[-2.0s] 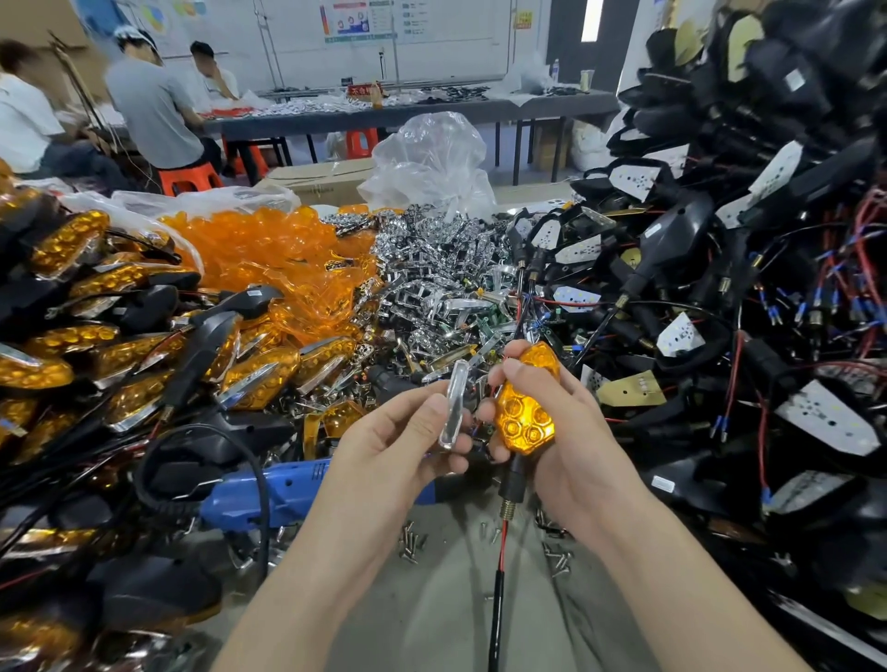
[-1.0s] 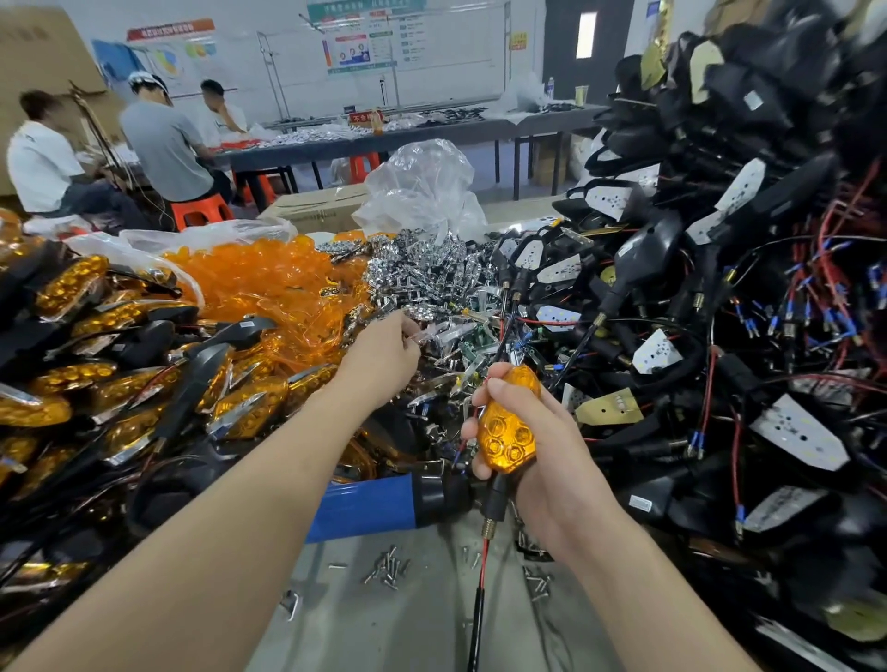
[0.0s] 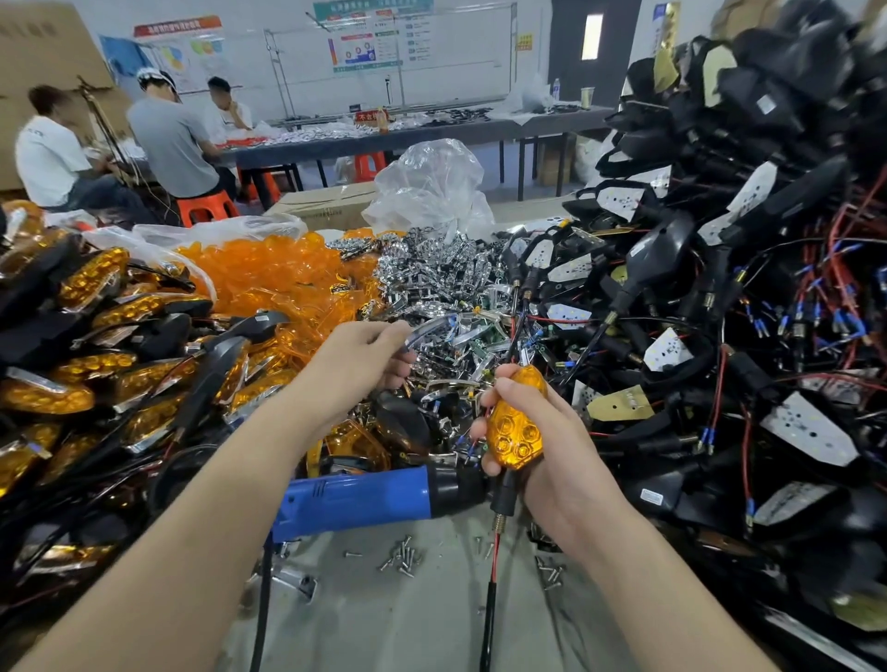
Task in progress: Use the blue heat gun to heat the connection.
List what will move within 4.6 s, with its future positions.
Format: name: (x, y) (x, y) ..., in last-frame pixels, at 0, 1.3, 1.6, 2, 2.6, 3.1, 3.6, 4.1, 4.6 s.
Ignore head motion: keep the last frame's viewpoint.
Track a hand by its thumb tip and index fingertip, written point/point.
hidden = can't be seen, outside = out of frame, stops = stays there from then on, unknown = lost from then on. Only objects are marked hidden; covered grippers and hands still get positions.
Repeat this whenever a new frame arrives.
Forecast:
turn signal light with amber lens: (514, 427) (486, 426) (486, 425) (488, 429) (513, 444) (519, 449) (525, 442) (516, 427) (516, 424)
chrome trim strip: (427, 331) (457, 409) (461, 414) (469, 420) (494, 444) (500, 452) (506, 449) hidden hidden
left hand: (404, 325)/(416, 347) (445, 440)/(461, 410) (452, 437)/(462, 405) (471, 458)/(470, 418) (484, 471)/(505, 429) (485, 471)/(502, 424) (483, 466)/(502, 415) (416, 479)/(439, 471) (450, 549)/(477, 519)
right hand: (487, 383)/(485, 376) (497, 375)/(459, 373) (493, 380)/(458, 380) (486, 375)/(460, 375) (493, 378)/(491, 405) (494, 384)/(493, 422) (500, 377)/(501, 413) (504, 374)/(480, 354) (517, 382)/(472, 377)

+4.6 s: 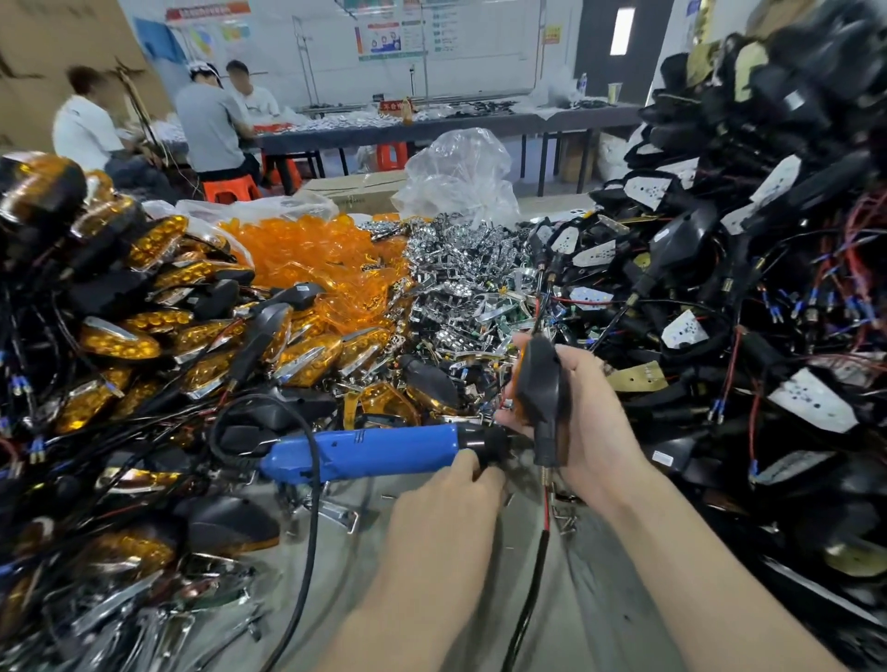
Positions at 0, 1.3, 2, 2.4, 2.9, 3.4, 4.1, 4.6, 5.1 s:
turn signal light with amber lens: (541, 385) (508, 394) (512, 430) (520, 428) (533, 397) (505, 415) (497, 422) stops
blue heat gun (electric driver): (377, 452) (377, 452) (382, 450) (397, 427) (314, 372) (288, 387) (294, 388) (299, 391) (297, 395)
left hand: (475, 493)/(501, 469) (492, 379)/(500, 371) (387, 456)/(394, 456) (408, 403)/(411, 413) (331, 333)/(338, 339) (304, 347)/(295, 349) (321, 351)/(311, 352) (324, 352)/(310, 355) (330, 356)/(313, 355)
right hand: (544, 347)/(502, 342) (501, 361)/(483, 361) (492, 378)/(479, 397) (501, 381)/(486, 404) (516, 347)/(508, 353) (490, 365)/(484, 374) (483, 371)/(478, 383) (490, 364)/(483, 383) (487, 368)/(482, 390)

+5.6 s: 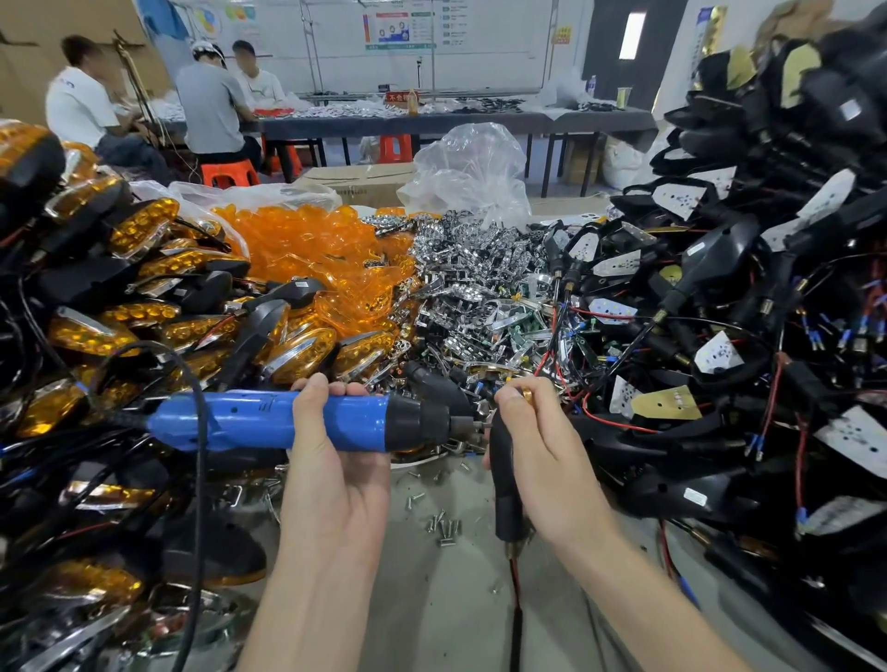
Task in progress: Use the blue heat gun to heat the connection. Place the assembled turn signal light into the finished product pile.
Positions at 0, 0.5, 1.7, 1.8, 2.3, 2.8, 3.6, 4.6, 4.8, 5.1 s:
turn signal light with amber lens: (504, 448) (506, 448) (502, 450) (511, 444) (556, 401) (536, 420) (136, 80) outside (137, 224) (137, 224)
blue heat gun (electric driver): (294, 421) (296, 421) (298, 426) (291, 425) (334, 429) (383, 464) (371, 463) stops
left hand: (329, 377)/(314, 379) (334, 378)/(319, 382) (326, 376)/(323, 388) (303, 375)/(311, 388) (376, 425)/(378, 416) (432, 475)/(372, 424) (236, 118)/(232, 36) (93, 179)/(81, 133) (267, 235)/(273, 192) (416, 333)/(428, 315)
right hand: (506, 387)/(490, 405) (506, 390)/(492, 409) (503, 392)/(487, 405) (512, 386)/(497, 396) (567, 354)/(523, 337) (537, 368)/(501, 372) (229, 74)/(233, 63) (381, 265)/(375, 238) (458, 299)/(453, 273) (527, 325)/(527, 303)

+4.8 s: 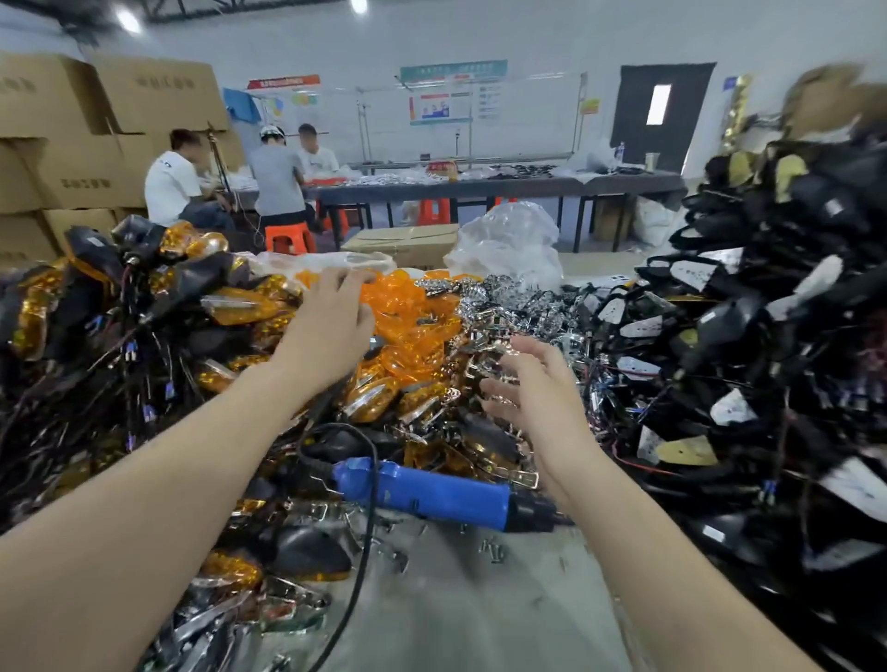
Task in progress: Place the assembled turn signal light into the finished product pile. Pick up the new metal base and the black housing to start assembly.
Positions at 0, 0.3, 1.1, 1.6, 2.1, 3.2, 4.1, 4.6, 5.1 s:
black housing with white LED board: (726, 323) (726, 323) (736, 310) (718, 285) (628, 333) (646, 345) (594, 349) (576, 353) (558, 356)
left hand: (365, 307)/(370, 274) (473, 384)/(482, 369) (663, 381)/(664, 377) (657, 337)/(658, 334) (588, 394)/(569, 396) (498, 386)/(517, 391) (542, 414)/(537, 438) (519, 412)/(526, 432) (521, 395)/(536, 359)
right hand: (511, 358)/(507, 338) (566, 380)/(566, 362) (700, 343)/(701, 318) (691, 330)/(706, 302) (646, 312)/(600, 314) (666, 343)/(642, 336) (597, 343)/(584, 332) (588, 342)/(568, 340) (561, 352)/(540, 347)

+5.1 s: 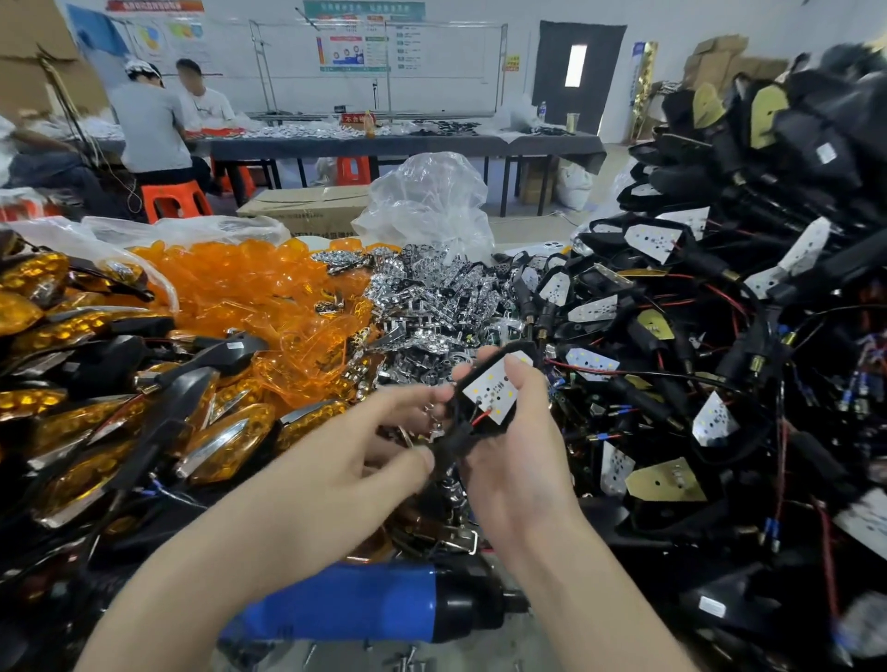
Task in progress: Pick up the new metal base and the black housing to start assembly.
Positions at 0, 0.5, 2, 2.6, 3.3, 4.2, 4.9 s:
black housing with white LED board: (496, 388) (479, 392) (588, 384) (534, 402) (540, 399) (564, 372) (537, 378)
left hand: (440, 442)/(461, 385) (469, 415)/(465, 400) (408, 439)/(417, 425) (442, 429)/(435, 396) (408, 384)/(414, 379) (513, 450)/(492, 449) (475, 432)/(461, 428)
right hand: (498, 358)/(468, 356) (476, 371)/(435, 361) (573, 357)/(561, 352) (518, 378)/(496, 391) (522, 369)/(502, 394) (566, 343)/(536, 343) (548, 350)/(494, 356)

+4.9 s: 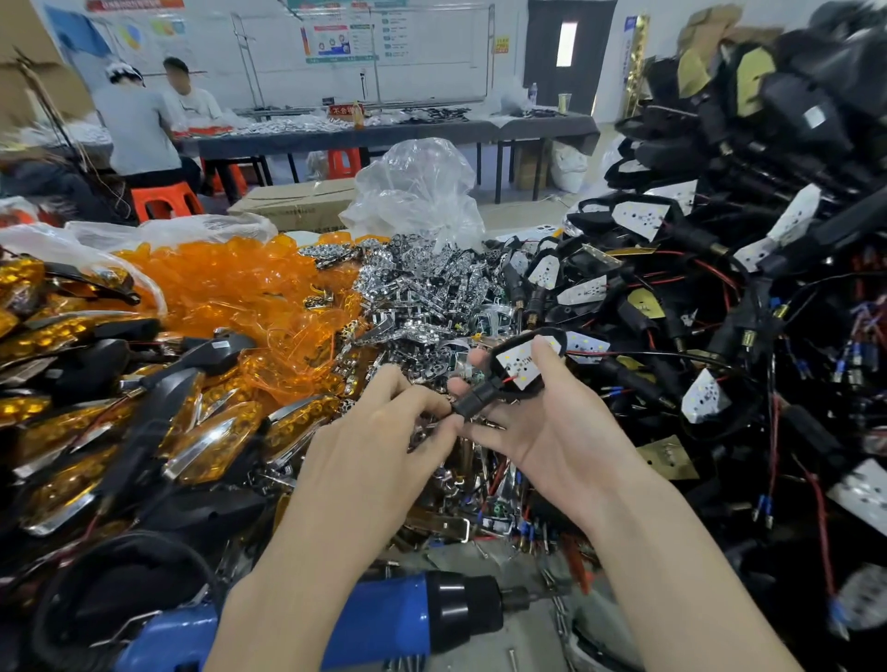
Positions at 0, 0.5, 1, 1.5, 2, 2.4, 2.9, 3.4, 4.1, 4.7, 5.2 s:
black housing with white LED board: (524, 363) (532, 359) (523, 361) (518, 362) (515, 359) (515, 356) (498, 346) (496, 330) (472, 337) (480, 335) (469, 340)
chrome reflector base: hidden (381, 397) (363, 356) (349, 335) (381, 337) (436, 352) (450, 365) (460, 361) (447, 366) (458, 357) (408, 361)
left hand: (460, 420)/(447, 417) (377, 371)/(388, 337) (353, 368)/(322, 360) (342, 353)/(341, 349) (393, 355)/(400, 347) (463, 386)/(457, 348) (476, 398)/(453, 346) (472, 388)/(460, 335) (442, 392)/(456, 372) (448, 381)/(449, 354) (425, 391)/(407, 379)
right hand: (534, 334)/(481, 343) (538, 333)/(504, 332) (526, 335)/(500, 333) (524, 336)/(498, 340) (518, 332)/(490, 330) (517, 326)/(494, 322) (498, 320)/(484, 318) (470, 319)/(464, 324) (451, 332)/(433, 332) (460, 326)/(436, 330) (482, 323)/(434, 322)

